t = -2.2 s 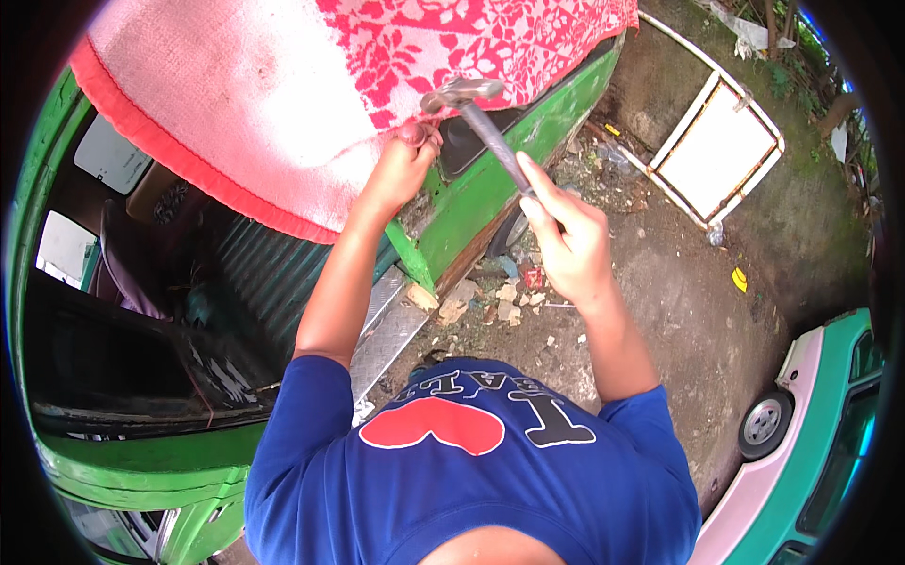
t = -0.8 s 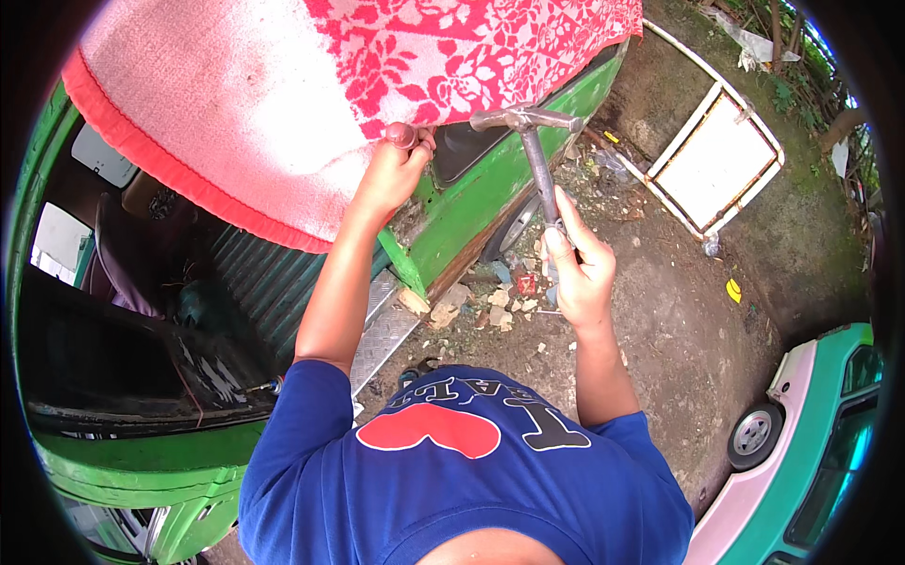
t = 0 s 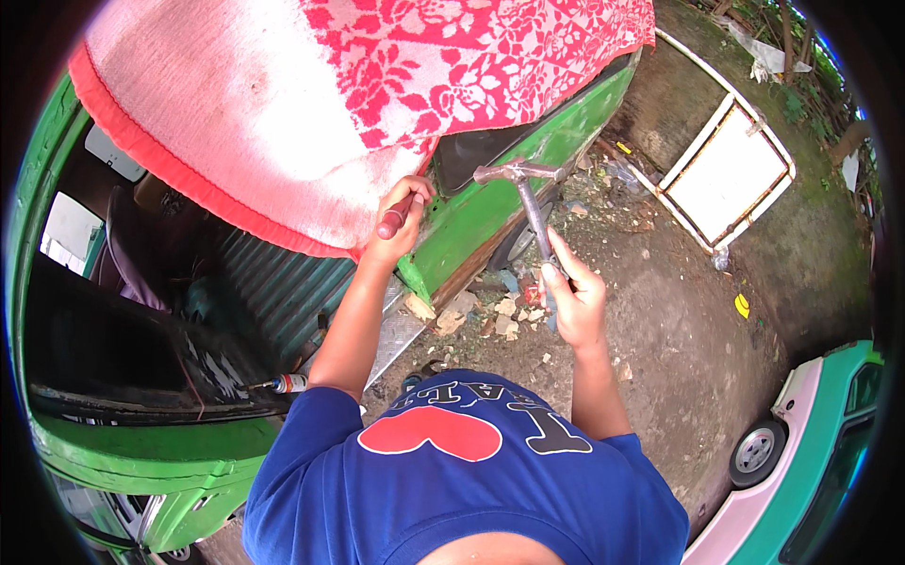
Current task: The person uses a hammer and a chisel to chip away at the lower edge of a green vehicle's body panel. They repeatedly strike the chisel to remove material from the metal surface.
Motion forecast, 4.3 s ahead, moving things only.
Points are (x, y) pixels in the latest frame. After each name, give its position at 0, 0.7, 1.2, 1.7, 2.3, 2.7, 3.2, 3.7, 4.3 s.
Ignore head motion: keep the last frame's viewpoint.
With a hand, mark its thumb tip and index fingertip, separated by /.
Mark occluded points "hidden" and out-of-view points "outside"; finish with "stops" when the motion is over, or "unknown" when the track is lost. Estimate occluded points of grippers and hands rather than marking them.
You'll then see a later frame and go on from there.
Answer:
metal hammer: (539, 226) (481, 195) (488, 156) (484, 158) (472, 181) (566, 184) (568, 246) (551, 319) (573, 313)
red-handled chisel: (399, 213) (408, 151) (416, 144) (427, 149) (423, 148) (404, 168) (395, 223) (407, 289) (438, 247)
left hand: (421, 194)/(425, 195) (425, 157)/(432, 153) (432, 154)/(435, 156) (438, 153)/(438, 155) (448, 155)/(448, 155) (429, 173)/(437, 167) (427, 202)/(434, 196) (436, 269)/(416, 278) (457, 229)/(436, 232)
right hand: (542, 269)/(549, 230) (511, 244)/(498, 197) (518, 223)/(504, 165) (518, 205)/(509, 150) (513, 223)/(502, 177) (573, 240)/(580, 197) (563, 294)/(570, 260) (550, 351)/(553, 330) (565, 338)/(568, 316)

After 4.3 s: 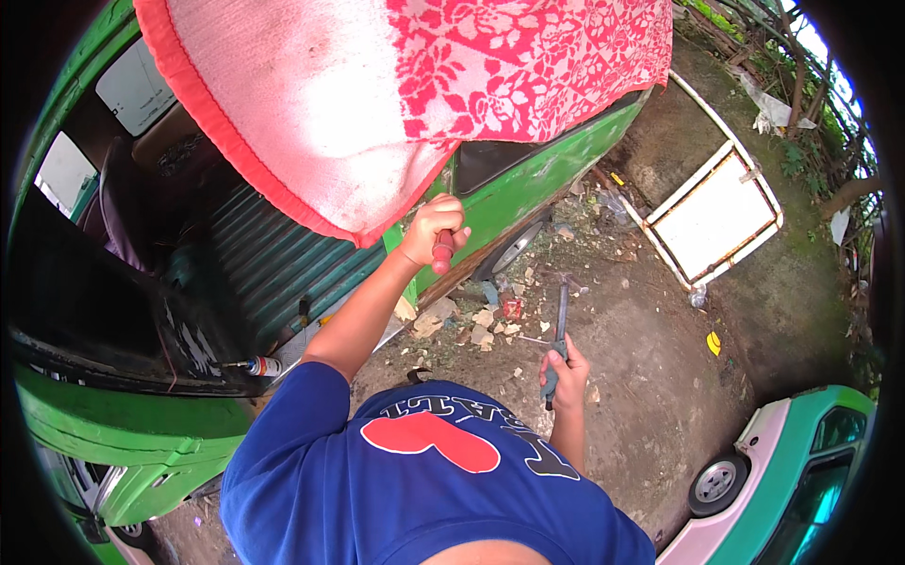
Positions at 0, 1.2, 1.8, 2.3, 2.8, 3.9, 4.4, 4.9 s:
metal hammer: (561, 326) (507, 309) (437, 274) (429, 235) (479, 214) (451, 187) (436, 200) (498, 226)
red-handled chisel: (444, 246) (420, 226) (418, 200) (413, 181) (426, 154) (428, 160) (417, 200) (408, 240)
left hand: (465, 231)/(445, 231) (450, 208)/(434, 214) (446, 172)/(441, 191) (443, 166)/(442, 184) (456, 147)/(461, 152) (454, 149)/(459, 143) (448, 153)/(446, 169) (432, 207)/(431, 224)
right hand: (552, 349)/(556, 329) (492, 343)/(509, 314) (456, 331)/(454, 293) (455, 294)/(450, 249) (477, 275)/(492, 224) (471, 250)/(471, 199) (467, 269)/(456, 221) (499, 288)/(514, 242)

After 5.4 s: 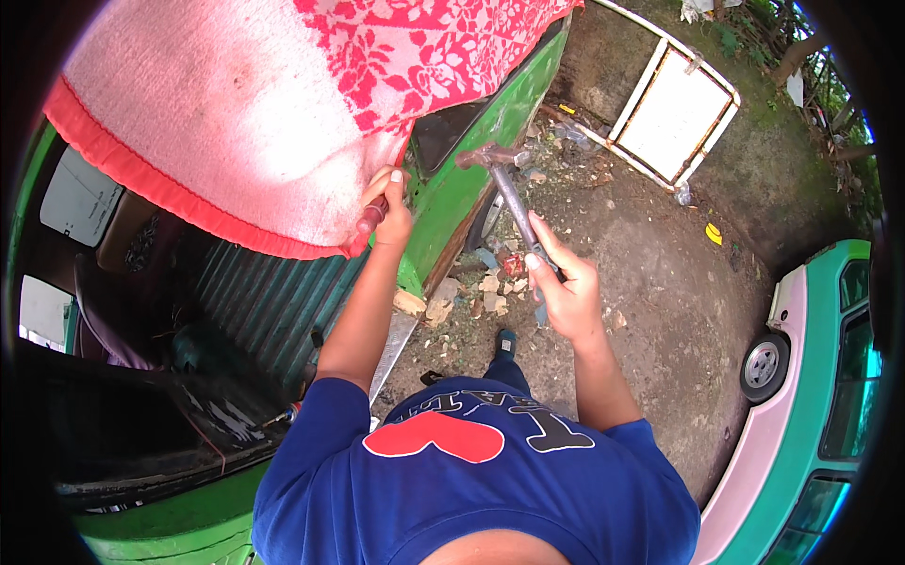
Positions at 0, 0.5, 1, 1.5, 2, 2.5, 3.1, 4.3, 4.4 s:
metal hammer: (516, 209) (508, 197) (489, 147) (487, 174) (586, 143) (571, 168) (552, 198) (542, 204) (539, 203)
red-handled chisel: (375, 213) (387, 172) (396, 133) (423, 159) (433, 207) (449, 239) (466, 272) hidden hidden
left hand: (396, 172)/(406, 184) (406, 143)/(411, 161) (416, 121)/(418, 125) (442, 134)/(433, 152) (445, 167)/(440, 185) (458, 220)/(455, 231) (463, 253)/(472, 254) unknown
right hand: (526, 260)/(532, 217) (522, 251)/(524, 206) (508, 212)/(507, 157) (519, 214)/(512, 170) (596, 185)/(587, 164) (578, 195)/(570, 178) (564, 219)/(556, 211) (549, 224)/(545, 221) (548, 224)/(545, 221)

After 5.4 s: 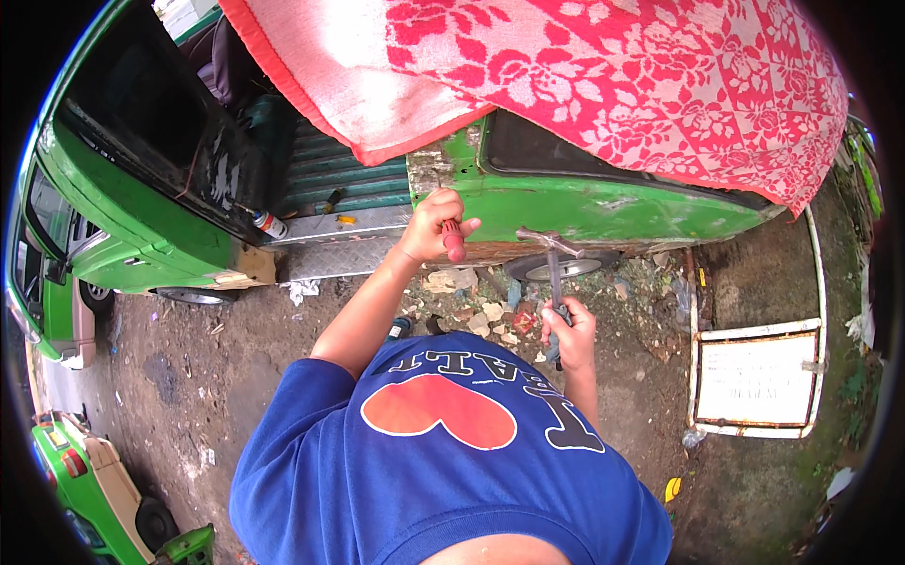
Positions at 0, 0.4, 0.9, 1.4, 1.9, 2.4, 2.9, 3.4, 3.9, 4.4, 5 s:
metal hammer: (556, 285) (557, 286) (546, 283) (513, 270) (542, 276) (534, 278) (524, 271) (529, 280) (553, 268) (548, 270) (559, 285)
red-handled chisel: (451, 236) (451, 237) (450, 232) (452, 229) (438, 236) (421, 234) (429, 225) (448, 210) (451, 238) (466, 227) (478, 214)
left hand: (476, 225)/(450, 224) (472, 226)/(448, 224) (474, 215)/(447, 218) (475, 216)/(455, 222) (462, 212)/(439, 219) (448, 206)/(424, 214) (449, 197)/(426, 209) (458, 186)/(439, 198) (465, 214)/(441, 217) (472, 215)/(453, 215) (475, 209)/(471, 203)
right hand: (544, 312)/(546, 307) (545, 313)/(547, 307) (538, 309)/(539, 297) (520, 296)/(524, 265) (535, 311)/(537, 292) (529, 312)/(531, 295) (522, 306)/(524, 282) (522, 310)/(534, 279) (546, 304)/(557, 270) (541, 305)/(551, 272) (548, 319)/(564, 285)

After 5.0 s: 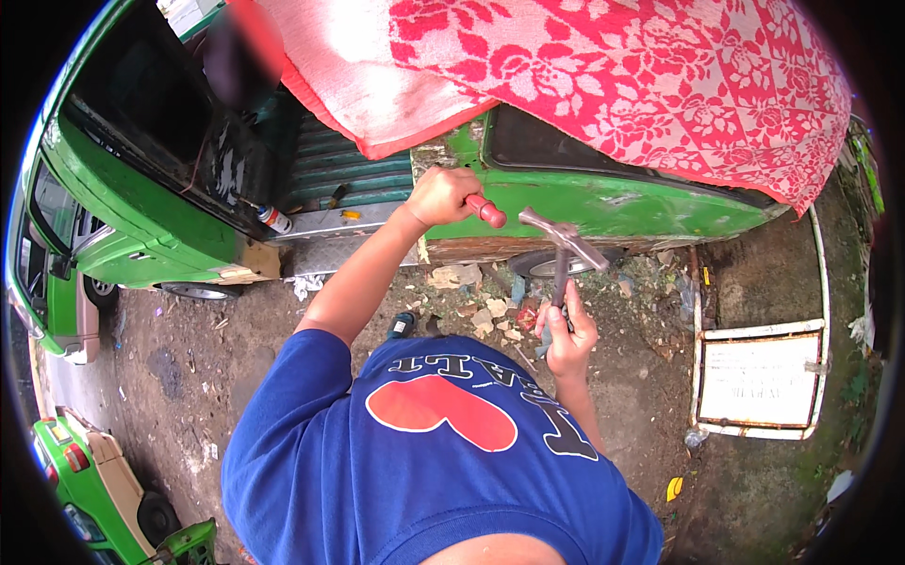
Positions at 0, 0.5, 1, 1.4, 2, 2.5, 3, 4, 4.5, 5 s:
metal hammer: (560, 277) (562, 262) (549, 263) (552, 271) (564, 259) (556, 263) (553, 266) (555, 268) (548, 268) (535, 277)
right hand: (550, 311)/(565, 277) (550, 295)/(563, 262) (541, 296)/(552, 264) (542, 303)/(556, 269) (555, 292)/(567, 261) (546, 296)/(557, 264) (545, 298)/(556, 267) (545, 302)/(557, 272) (541, 302)/(554, 270) (529, 307)/(539, 279)

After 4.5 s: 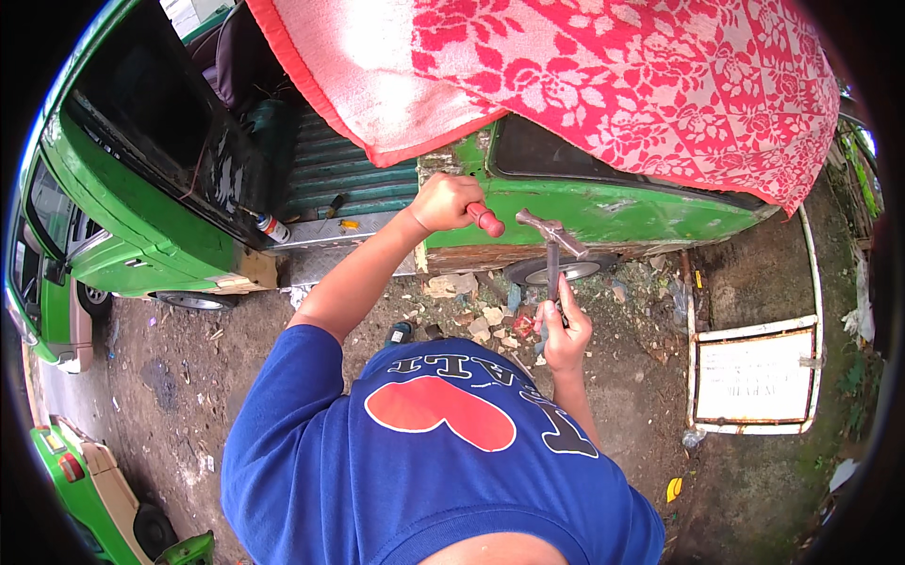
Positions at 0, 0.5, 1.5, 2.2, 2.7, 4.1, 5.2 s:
metal hammer: (553, 273) (540, 281) (557, 273) (561, 283) (542, 309) (549, 300) (530, 314)
red-handled chisel: (482, 216) (474, 207) (481, 210) (482, 224) (475, 255) (424, 267) (430, 261)
left hand: (475, 211)/(475, 206) (469, 199)/(468, 196) (476, 205)/(474, 199) (481, 219)/(476, 215) (484, 251)/(469, 246) (447, 263)/(446, 254) (436, 263)/(441, 251)
right hand: (547, 305)/(558, 274) (535, 311)/(544, 284) (549, 305)/(560, 276) (553, 313)/(565, 284) (539, 334)/(540, 320) (546, 331)/(556, 308) (500, 342)/(523, 325)

